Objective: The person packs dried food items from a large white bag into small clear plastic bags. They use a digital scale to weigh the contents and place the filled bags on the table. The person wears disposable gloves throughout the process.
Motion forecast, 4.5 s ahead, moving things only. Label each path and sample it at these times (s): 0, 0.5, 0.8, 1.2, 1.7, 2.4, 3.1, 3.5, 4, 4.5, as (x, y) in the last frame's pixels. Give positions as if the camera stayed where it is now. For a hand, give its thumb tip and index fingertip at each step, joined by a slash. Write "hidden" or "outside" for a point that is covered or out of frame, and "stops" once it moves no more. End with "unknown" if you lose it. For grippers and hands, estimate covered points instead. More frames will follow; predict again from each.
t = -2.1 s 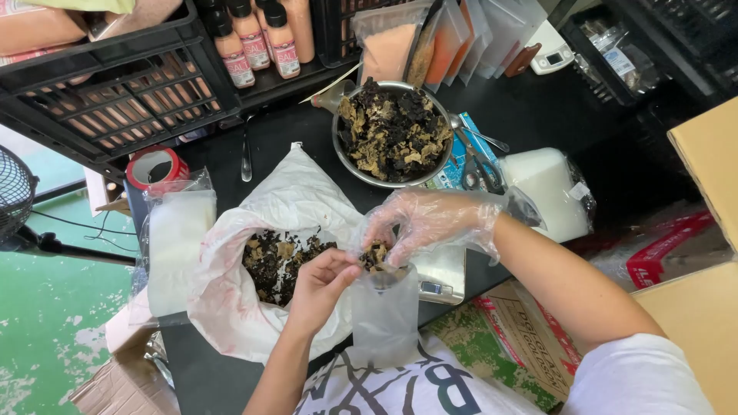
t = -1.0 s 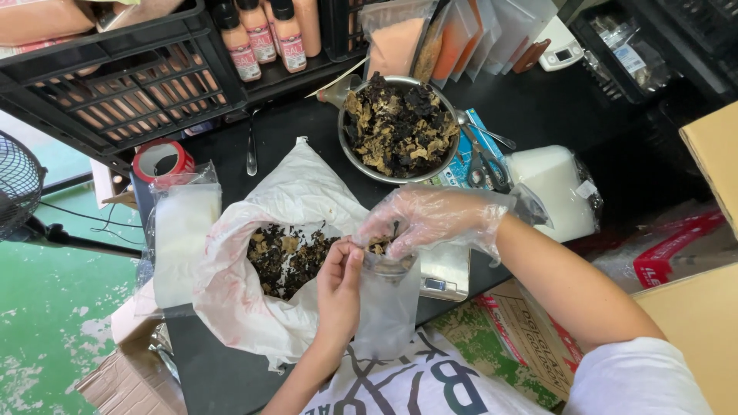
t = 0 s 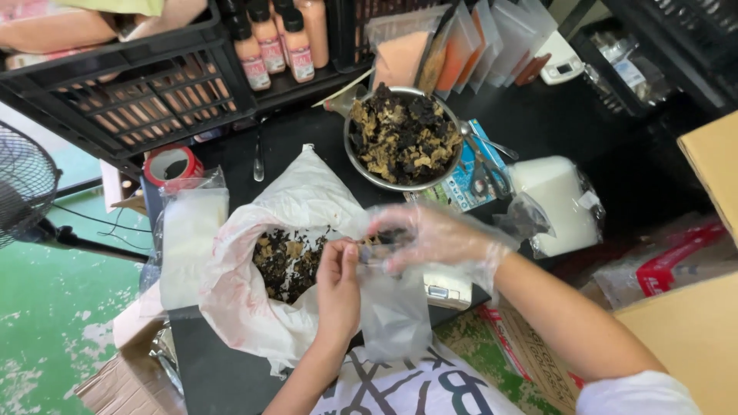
small clear plastic pouch: (393, 305) (397, 314) (387, 310) (358, 289) (361, 225) (402, 313) (400, 333) (388, 308) (391, 296) (402, 328)
handful of dried black fungus: (383, 244) (390, 262) (393, 261) (387, 227) (366, 208) (398, 244) hidden hidden (400, 271) hidden
left hand: (350, 249)/(357, 254) (375, 275)/(377, 270) (369, 259)/(374, 259) (364, 219)/(371, 213) (378, 251)/(364, 167) (382, 270)/(380, 257) (396, 293)/(399, 294) (382, 279)/(382, 262) (386, 294)/(376, 288) (398, 299)/(396, 302)
right hand: (389, 271)/(363, 243) (395, 279)/(371, 265) (401, 295)/(377, 270) (380, 253)/(371, 230) (391, 202)/(388, 165) (409, 252)/(382, 236) (414, 287)/(408, 290) (400, 265)/(402, 266) (402, 277)/(395, 271) (415, 291)/(404, 297)

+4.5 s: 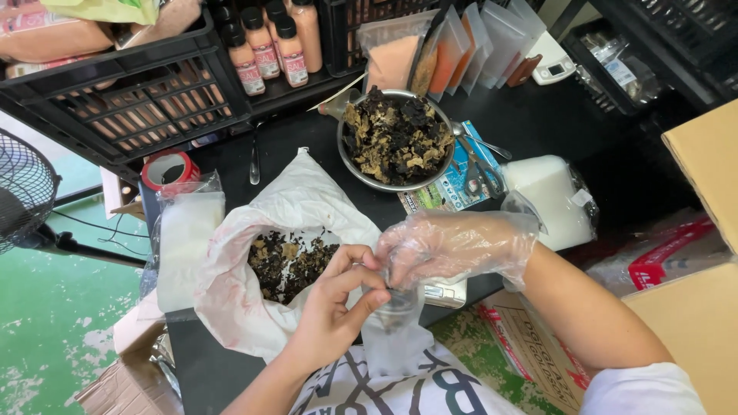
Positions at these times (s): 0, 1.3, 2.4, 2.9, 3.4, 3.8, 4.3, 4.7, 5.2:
small clear plastic pouch: (392, 323) (381, 334) (358, 297) (363, 329) (363, 340) (355, 289) (354, 289) (363, 298) (353, 291)
handful of dried black fungus: hidden (410, 274) (383, 247) (376, 290) (375, 313) (371, 256) (365, 254) (366, 282) (354, 301)
left hand: (388, 294)/(386, 297) (410, 270)/(408, 268) (388, 231)/(382, 235) (374, 252)/(376, 258) (390, 263)/(386, 272) (359, 218)/(371, 195) (357, 253)/(393, 208) (351, 230)/(357, 243) (382, 219)/(384, 230)
right hand: (404, 286)/(393, 292) (417, 284)/(399, 280) (404, 250)/(375, 234) (388, 255)/(377, 262) (397, 271)/(403, 283) (391, 228)/(382, 237) (374, 237)/(382, 240) (373, 251)/(398, 256) (376, 237)/(384, 246)

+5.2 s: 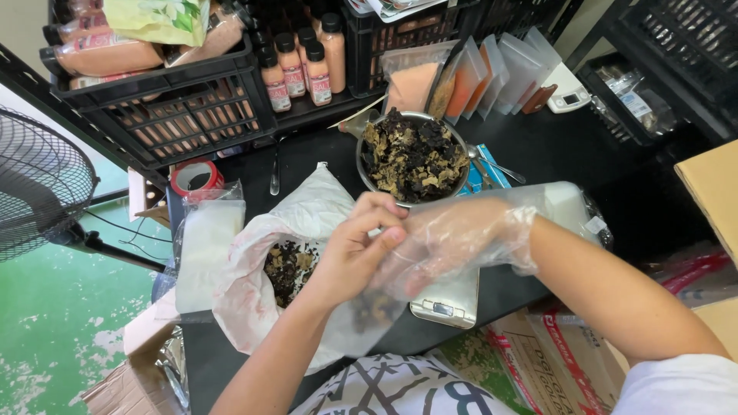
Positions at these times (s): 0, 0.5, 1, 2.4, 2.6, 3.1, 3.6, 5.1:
small clear plastic pouch: (371, 300) (343, 205) (343, 209) (368, 255) (372, 260) (377, 279) (397, 331) (455, 261)
handful of dried black fungus: (372, 309) (325, 205) (326, 198) (361, 277) (365, 283) (369, 303) (391, 352) hidden
small clump of dried black fungus: hidden hidden hidden (452, 161) (423, 178) (409, 215) hidden hidden
left hand: (402, 232)/(403, 243) (313, 228)/(322, 175) (377, 216)/(370, 247) (349, 231)/(393, 249) (353, 237)/(397, 255) (364, 257)/(402, 278) (384, 287)/(427, 309) (380, 296)/(383, 281)
right hand: (396, 249)/(403, 258) (375, 223)/(350, 216) (366, 261)/(352, 275) (449, 178)/(445, 150) (423, 186)/(406, 177) (413, 226)/(390, 214) (400, 281)/(395, 282) (486, 273)/(484, 276)

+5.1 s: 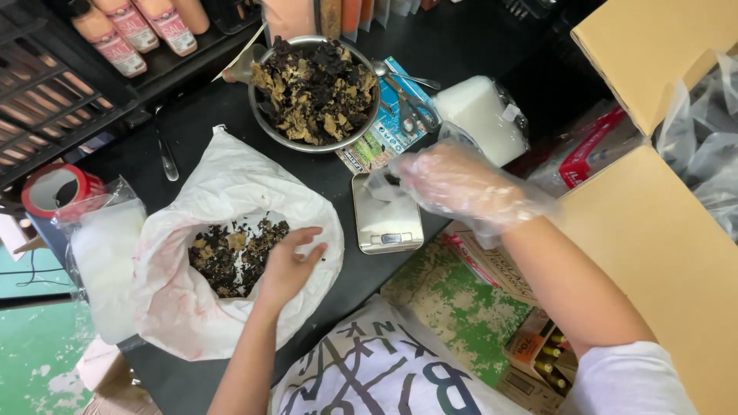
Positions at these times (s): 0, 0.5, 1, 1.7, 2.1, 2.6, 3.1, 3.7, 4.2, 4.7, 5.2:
small clear plastic pouch: (389, 188) (373, 192) (377, 178) (383, 174) (382, 175) (388, 175) (286, 152) (214, 176) (227, 168) (240, 180) (128, 190)
left hand: (324, 247)/(323, 230) (275, 258)/(262, 235) (259, 250)/(254, 230) (267, 257)/(256, 239) (333, 204)/(332, 187) (393, 160)/(358, 155) (303, 142)/(302, 143) (191, 169)/(252, 167) (291, 183)/(270, 177) (258, 171)/(271, 162) (132, 178)/(146, 173)
right hand: (418, 193)/(418, 196) (353, 213)/(332, 202) (286, 255)/(271, 236) (396, 155)/(397, 144) (393, 168)/(388, 164) (388, 220)/(384, 194) (328, 212)/(344, 179) (235, 269)/(229, 199) (256, 276)/(246, 217) (242, 275)/(233, 205) (267, 242)/(257, 236)

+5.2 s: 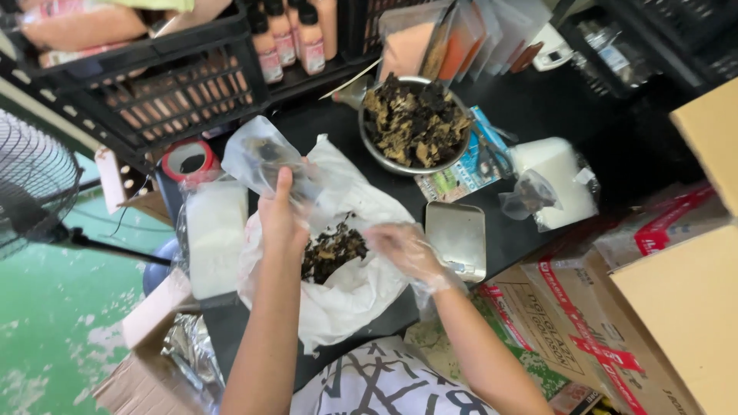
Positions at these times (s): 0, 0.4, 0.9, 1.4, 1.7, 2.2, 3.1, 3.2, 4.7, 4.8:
small clear plastic pouch: (280, 171) (256, 200) (267, 201) (277, 194) (287, 177) (289, 180) (307, 210) (303, 207) stops
left hand: (290, 161)/(289, 161) (256, 191)/(261, 190) (267, 192)/(267, 192) (300, 191)/(283, 191) (341, 178)/(284, 186) (367, 204)/(346, 195) (273, 185)/(254, 175) (270, 185)/(250, 175) (305, 199)/(289, 191) (316, 202)/(302, 194)
right hand: (368, 240)/(359, 233) (320, 256)/(323, 249) (313, 225)/(319, 216) (328, 232)/(329, 219) (327, 230)/(325, 230) (304, 215)/(310, 236) (365, 243)/(327, 218) (360, 246)/(327, 215) (330, 217)/(336, 212) (321, 226)/(329, 213)

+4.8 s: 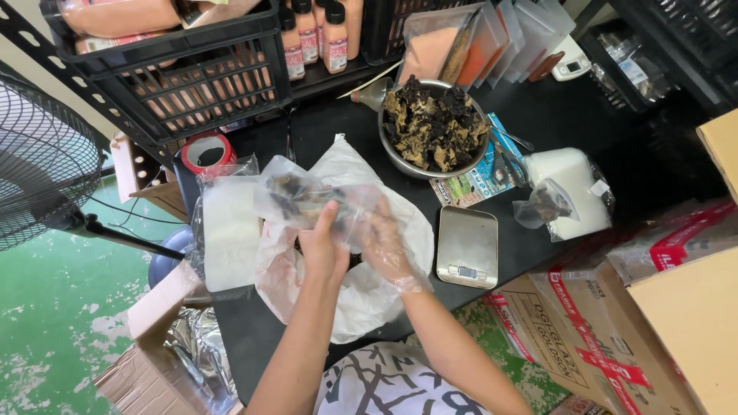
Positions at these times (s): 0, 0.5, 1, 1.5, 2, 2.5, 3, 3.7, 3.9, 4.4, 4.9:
small clear plastic pouch: (316, 204) (370, 202) (486, 242) (496, 233) (496, 233) (480, 285) (457, 339) (437, 346) (427, 340) (414, 340) (411, 341)
left hand: (335, 201)/(320, 192) (393, 203)/(394, 203) (434, 242)/(425, 231) (422, 234)/(420, 224) (414, 239)/(414, 228) (478, 311)/(474, 252) (444, 321)/(437, 324) (411, 316)/(406, 326) (399, 310)/(396, 320) (390, 310)/(390, 321) (389, 316)/(390, 327)
right hand: (339, 225)/(346, 212) (405, 220)/(406, 207) (494, 242)/(497, 236) (553, 235)/(549, 224) (520, 234)/(513, 230) (516, 263)/(489, 259) (469, 324)/(457, 317) (447, 311)/(436, 312) (433, 306)/(430, 303) (414, 317)/(445, 328) (393, 316)/(382, 313)

